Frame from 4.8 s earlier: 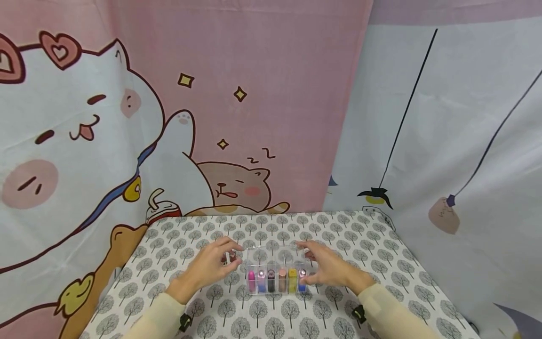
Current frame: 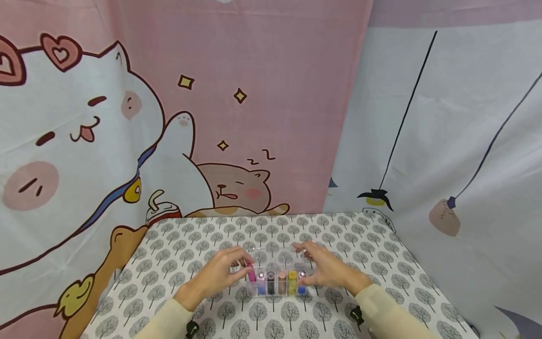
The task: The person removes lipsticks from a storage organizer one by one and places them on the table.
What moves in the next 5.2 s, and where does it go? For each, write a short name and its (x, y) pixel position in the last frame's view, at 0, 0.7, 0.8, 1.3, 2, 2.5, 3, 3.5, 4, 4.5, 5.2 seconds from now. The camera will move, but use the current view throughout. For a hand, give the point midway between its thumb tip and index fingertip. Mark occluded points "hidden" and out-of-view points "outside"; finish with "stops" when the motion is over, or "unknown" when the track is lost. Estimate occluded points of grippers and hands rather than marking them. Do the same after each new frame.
hot pink lipstick: (252, 274) (249, 268) (249, 267) (246, 262) (235, 259) (228, 264) (222, 265) (216, 267) stops
left hand: (258, 269) (254, 264) (253, 262) (250, 258) (240, 256) (233, 259) (227, 260) (222, 260) stops

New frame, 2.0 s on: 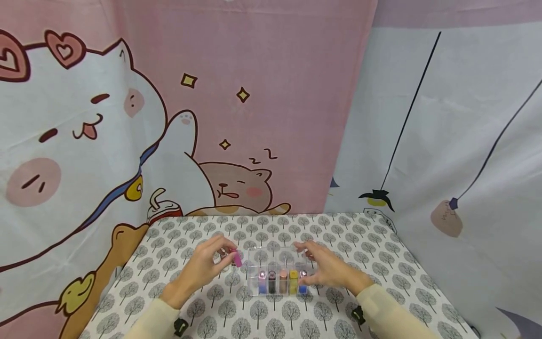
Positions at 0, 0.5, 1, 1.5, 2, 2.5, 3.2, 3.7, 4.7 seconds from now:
hot pink lipstick: (237, 258) (229, 262) (223, 264) (218, 265) (215, 265) stops
left hand: (241, 255) (235, 258) (228, 259) (223, 259) (220, 258) (221, 258) (221, 257) (221, 256) (235, 253)

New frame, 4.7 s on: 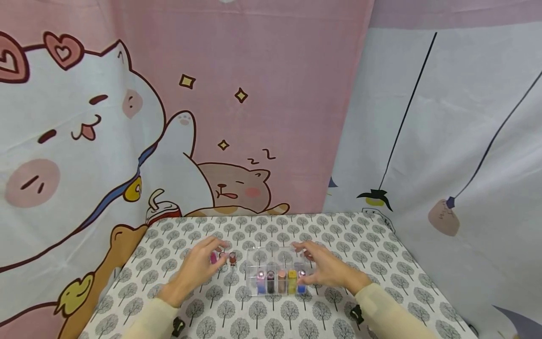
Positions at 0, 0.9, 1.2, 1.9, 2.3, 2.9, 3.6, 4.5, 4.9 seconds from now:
left hand: (234, 253) (258, 265) (263, 268) (268, 273) (270, 275) (270, 278) (271, 278) (270, 274) (268, 270)

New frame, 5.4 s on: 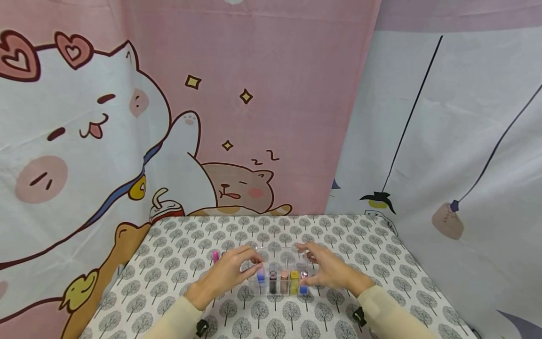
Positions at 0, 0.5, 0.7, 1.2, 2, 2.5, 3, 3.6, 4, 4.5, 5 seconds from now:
pink and blue gradient lipstick: (261, 274) (256, 270) (254, 267) (247, 262) (225, 263) (217, 268) (210, 268) (208, 263) stops
left hand: (267, 266) (263, 263) (260, 262) (249, 256) (231, 257) (223, 259) (217, 259) (212, 256) stops

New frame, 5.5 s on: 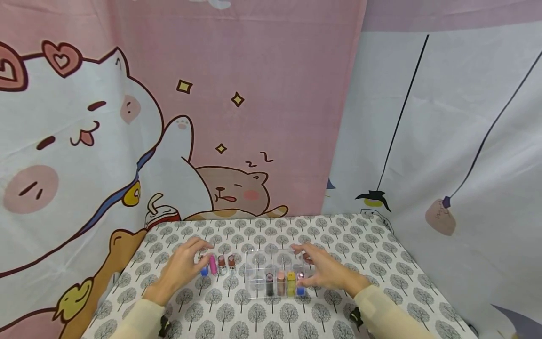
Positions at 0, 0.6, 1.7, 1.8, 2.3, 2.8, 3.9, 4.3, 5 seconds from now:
left hand: (217, 253) (229, 254) (264, 262) (266, 264) (273, 272) (275, 275) (277, 279) (277, 277) (275, 274)

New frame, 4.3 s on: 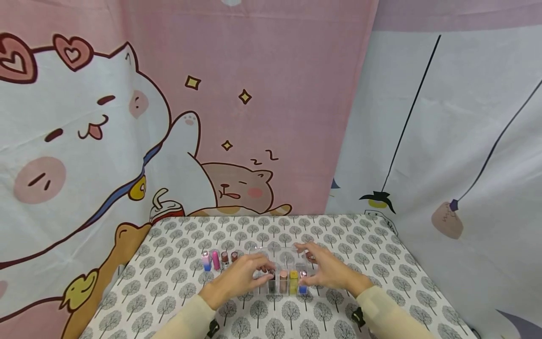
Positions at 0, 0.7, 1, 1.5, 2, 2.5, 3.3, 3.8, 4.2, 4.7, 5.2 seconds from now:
black lipstick: (272, 282) (271, 278) (270, 275) (269, 272) (264, 266) (256, 261) (241, 261) (235, 265) (234, 269) stops
left hand: (280, 275) (278, 272) (277, 270) (275, 266) (269, 262) (261, 256) (247, 253) (241, 257) (241, 262) stops

